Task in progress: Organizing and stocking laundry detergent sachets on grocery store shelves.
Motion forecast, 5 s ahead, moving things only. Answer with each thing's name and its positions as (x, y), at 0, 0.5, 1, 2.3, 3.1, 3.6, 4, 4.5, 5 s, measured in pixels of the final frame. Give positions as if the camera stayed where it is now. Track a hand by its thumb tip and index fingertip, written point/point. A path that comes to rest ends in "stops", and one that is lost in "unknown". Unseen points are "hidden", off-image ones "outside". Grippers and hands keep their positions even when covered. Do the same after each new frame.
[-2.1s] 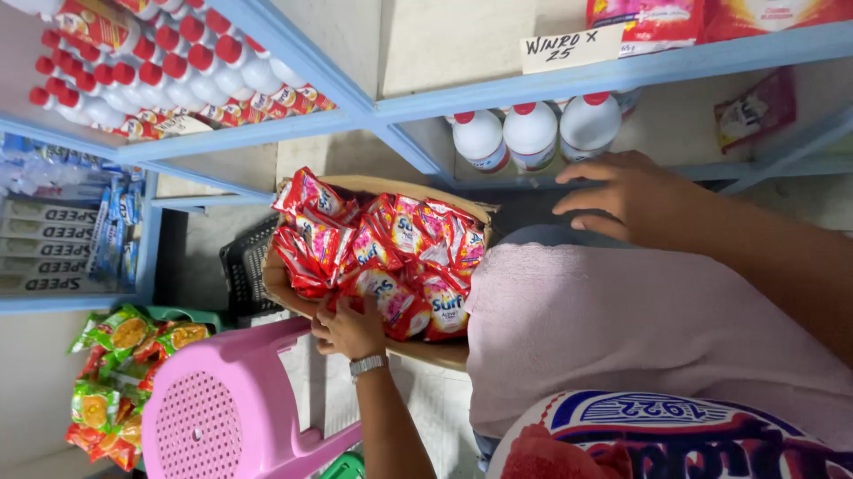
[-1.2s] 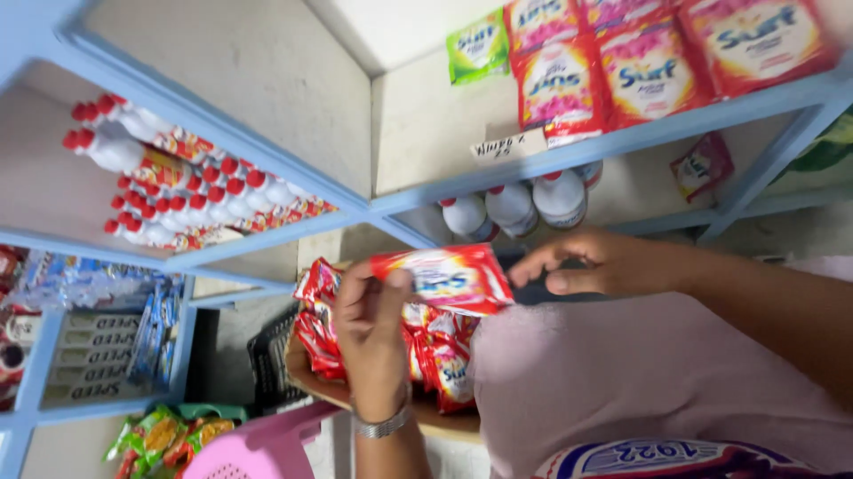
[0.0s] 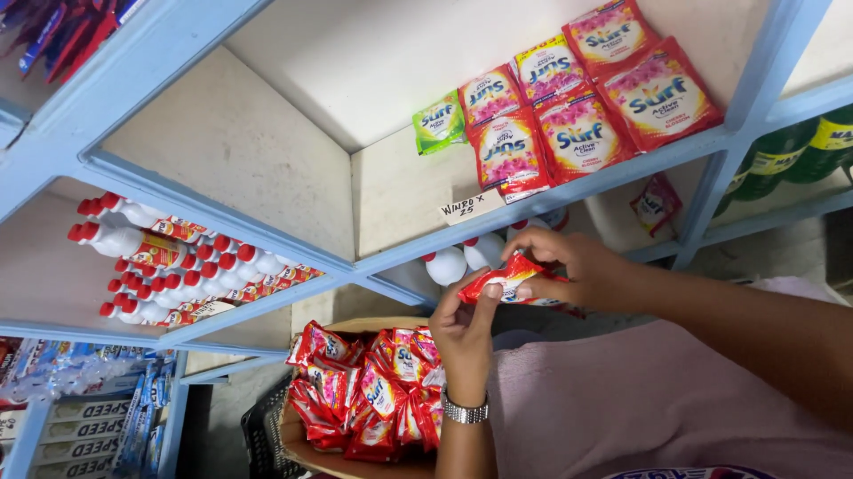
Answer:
red Surf detergent sachet strip: (517, 285) (486, 290) (461, 304) (508, 313) (545, 273) (518, 350) (453, 339) (415, 318) (413, 142)
left hand: (494, 287)/(485, 270) (463, 288)/(461, 280) (412, 303)/(425, 281) (479, 302)/(478, 303) (577, 361)/(568, 337) (439, 336)/(516, 316) (409, 341)/(439, 312) (400, 329)/(430, 340) (384, 121)/(399, 122)
right hand: (522, 296)/(509, 264) (519, 308)/(510, 286) (513, 315)/(502, 295) (523, 317)/(499, 282) (517, 205)/(505, 180) (514, 334)/(484, 332) (518, 374)/(469, 352) (466, 329)/(457, 308) (456, 173)/(456, 145)

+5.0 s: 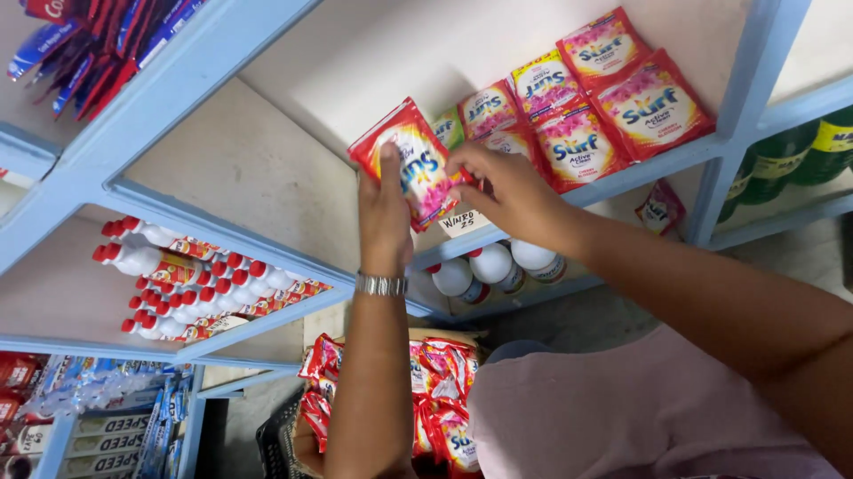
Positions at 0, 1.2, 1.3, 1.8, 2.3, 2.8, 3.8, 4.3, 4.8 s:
red Surf detergent sachet strip: (411, 165) (453, 193) (459, 190) (443, 206) stops
red Surf detergent sachet strip: (457, 442) (457, 442) (457, 442) (457, 442) (457, 442) (451, 426) (376, 362) (399, 318) (441, 311)
left hand: (382, 146)/(399, 145) (439, 170)/(441, 146) (455, 181)/(453, 156) (381, 207)/(377, 182) (410, 388)/(401, 372) (461, 446)/(435, 447) (374, 386)/(351, 372) (415, 343)/(359, 311) (423, 328)/(401, 306)
right hand: (451, 195)/(452, 168) (486, 180)/(477, 151) (491, 184)/(482, 154) (497, 181)/(484, 145) (435, 362)/(412, 354) (458, 385)/(448, 374) (441, 381)/(421, 355) (445, 306)/(431, 281) (452, 280)/(428, 265)

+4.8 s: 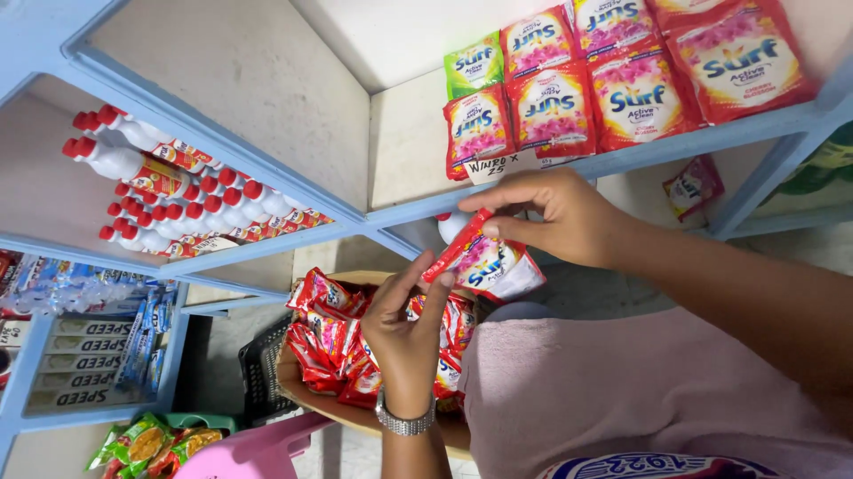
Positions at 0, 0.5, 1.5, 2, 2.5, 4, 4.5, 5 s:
red Surf detergent sachet strip: (486, 259) (470, 253) (488, 243) (453, 296) (471, 286) (429, 236) (433, 127) (448, 97)
left hand: (449, 278)/(427, 251) (448, 260)/(436, 239) (447, 272)/(517, 276) (389, 284)/(410, 264) (441, 284)/(451, 270) (413, 242)/(427, 229) (415, 123)/(426, 125) (431, 90)/(403, 75)
right hand: (491, 226)/(464, 206) (498, 233)/(479, 217) (494, 223)/(486, 219) (494, 309)/(478, 305) (481, 274)/(464, 265) (479, 281)/(454, 256) (448, 214)/(439, 166) (449, 203)/(442, 157)

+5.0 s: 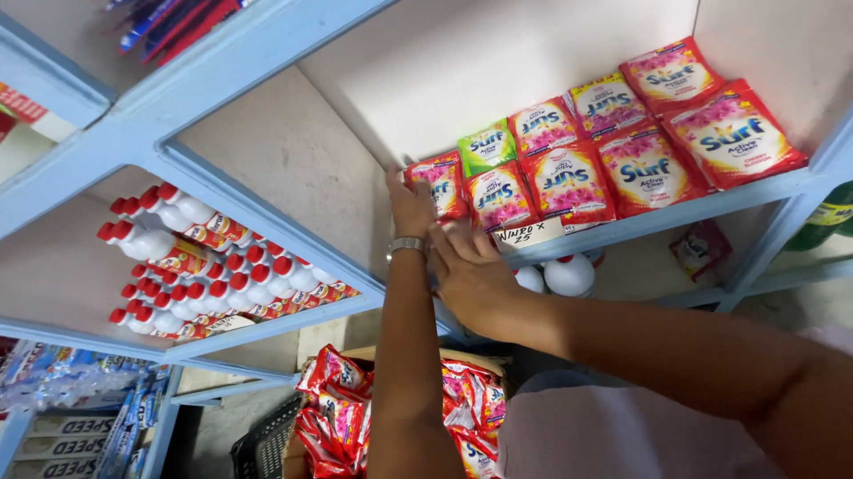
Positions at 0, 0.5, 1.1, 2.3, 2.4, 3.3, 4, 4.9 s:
red Surf detergent sachet strip: (437, 185) (430, 177) (425, 166) hidden hidden (426, 185) stops
red Surf detergent sachet strip: hidden hidden hidden (430, 427) (430, 427) (425, 376) (517, 301) (539, 331)
left hand: (421, 179)/(394, 166) (406, 170)/(406, 164) (429, 176)/(419, 157) (441, 433)/(438, 419) (452, 439)/(446, 431) (414, 385)/(419, 378) (481, 321)/(474, 305) (514, 345)/(501, 323)
right hand: (446, 285)/(437, 242) (446, 230)/(438, 215) (462, 210)/(438, 203) (532, 382)/(506, 372) (531, 386)/(500, 374) (533, 362)/(508, 353) (562, 327)/(553, 317) (556, 318)/(530, 295)

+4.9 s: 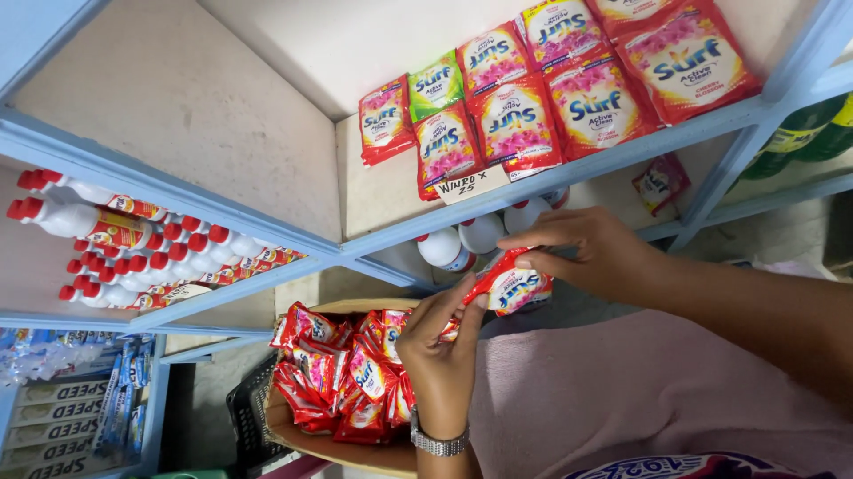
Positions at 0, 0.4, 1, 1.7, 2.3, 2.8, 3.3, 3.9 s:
red Surf detergent sachet strip: (509, 283) (515, 288) (528, 277) (582, 317) (483, 322) (470, 319) (455, 305) (435, 275)
left hand: (483, 299)/(469, 276) (480, 294)/(475, 278) (544, 315)/(509, 266) (558, 326)/(597, 325) (431, 316)/(460, 295) (457, 339)/(459, 308) (404, 295)/(435, 282) (412, 285)/(413, 262)
right hand: (530, 266)/(502, 243) (528, 273)/(519, 264) (536, 265)/(531, 256) (559, 245)/(549, 230) (552, 379)/(509, 349) (515, 340)/(505, 284) (510, 327)/(511, 302) (489, 297)/(469, 280)

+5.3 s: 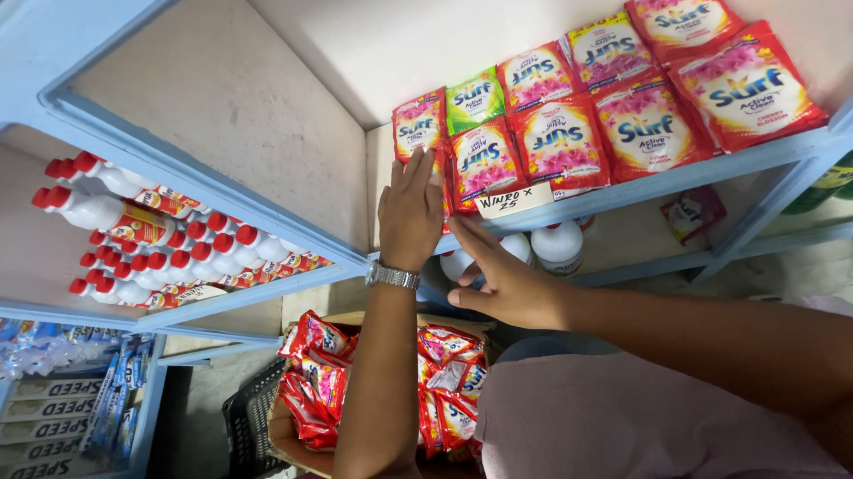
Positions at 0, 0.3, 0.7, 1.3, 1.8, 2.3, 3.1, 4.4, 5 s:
red Surf detergent sachet strip: hidden hidden (443, 346) (443, 346) (442, 338) (410, 330) (472, 241) (666, 206) (659, 168)
left hand: (434, 182)/(430, 151) (435, 182)/(430, 150) (412, 296)/(414, 275) (455, 351)/(447, 342) (436, 346)/(436, 339) (390, 329)/(395, 324) (409, 254)/(410, 236) (581, 167)/(562, 128) (576, 157)/(558, 123)
right hand: (454, 302)/(451, 219) (457, 313)/(451, 224) (469, 350)/(442, 322) (456, 375)/(440, 355) (459, 365)/(441, 336) (447, 352)/(447, 331) (480, 241)/(486, 240) (640, 137)/(611, 124) (653, 130)/(619, 73)

